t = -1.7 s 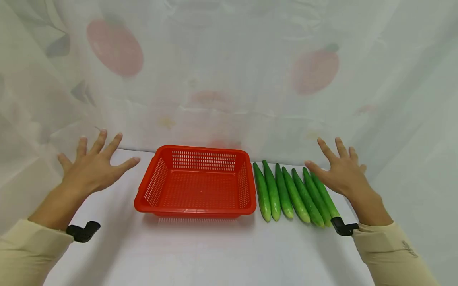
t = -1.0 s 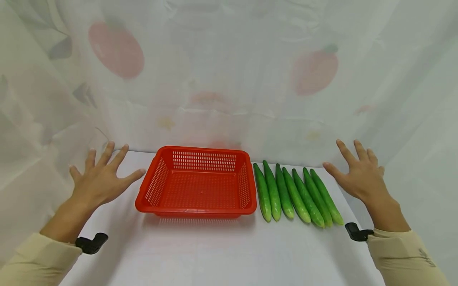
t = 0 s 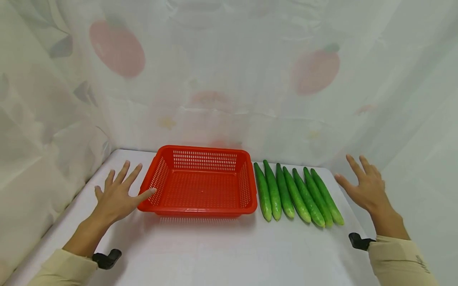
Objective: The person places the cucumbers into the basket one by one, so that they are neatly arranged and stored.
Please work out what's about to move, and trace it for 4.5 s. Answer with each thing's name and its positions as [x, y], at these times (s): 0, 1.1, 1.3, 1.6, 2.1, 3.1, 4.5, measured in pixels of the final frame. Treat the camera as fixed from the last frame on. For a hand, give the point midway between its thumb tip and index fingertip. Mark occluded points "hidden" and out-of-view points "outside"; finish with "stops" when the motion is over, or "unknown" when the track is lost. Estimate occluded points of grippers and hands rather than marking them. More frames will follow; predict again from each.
long green cucumber: [327, 196] [327, 196] [327, 196] [327, 196] [327, 196] [325, 192] [335, 182]
left hand: [140, 177] [150, 192] stops
right hand: [340, 166] [335, 181] [334, 182] [333, 186] [331, 191] [330, 202] [345, 197]

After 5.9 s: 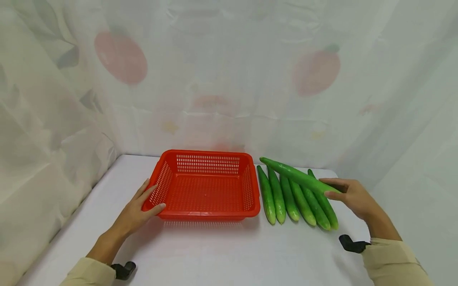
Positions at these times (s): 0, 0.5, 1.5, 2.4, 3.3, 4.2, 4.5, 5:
long green cucumber: [300, 177] [281, 180] [230, 189] [207, 197] [205, 208] stops
right hand: [319, 189] [300, 188] [248, 192] [222, 197] [215, 208] [212, 202] [217, 193] [235, 184]

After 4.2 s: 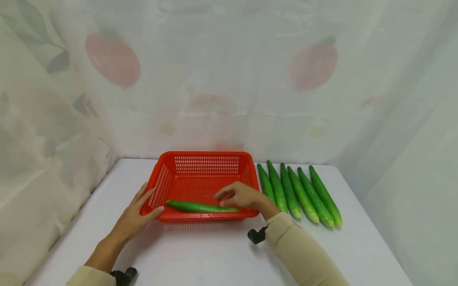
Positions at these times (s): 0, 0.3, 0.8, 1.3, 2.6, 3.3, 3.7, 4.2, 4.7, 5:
right hand: [212, 203] [216, 194] [233, 184] [258, 184] [325, 184] [339, 192] [339, 195] [335, 201] [331, 206] [331, 208]

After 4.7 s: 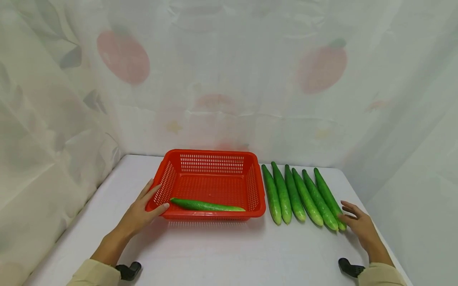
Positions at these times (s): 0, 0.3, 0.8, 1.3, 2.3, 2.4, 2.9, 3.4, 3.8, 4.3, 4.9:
long green cucumber: [330, 199] [330, 198] [332, 198] [340, 198] [332, 181] [329, 180] [312, 172] [293, 167] [276, 166] [255, 168] [234, 173]
right hand: [336, 209] [336, 211] [343, 210] [352, 208] [345, 191] [343, 190] [329, 182] [312, 174] [296, 171] [275, 172] [252, 175]

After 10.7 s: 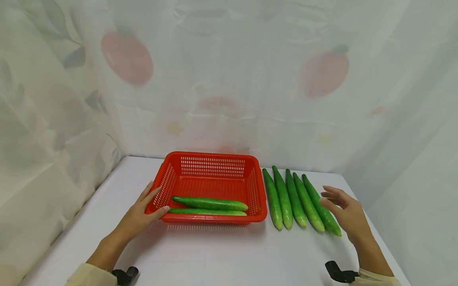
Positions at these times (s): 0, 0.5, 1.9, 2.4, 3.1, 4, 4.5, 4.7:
long green cucumber: [321, 206] [321, 206] [320, 205] [319, 205] [321, 202] [323, 191] [317, 186] [312, 184]
right hand: [319, 194] [325, 198] [323, 212] [321, 214] [327, 213] [331, 204] [328, 199] [325, 197]

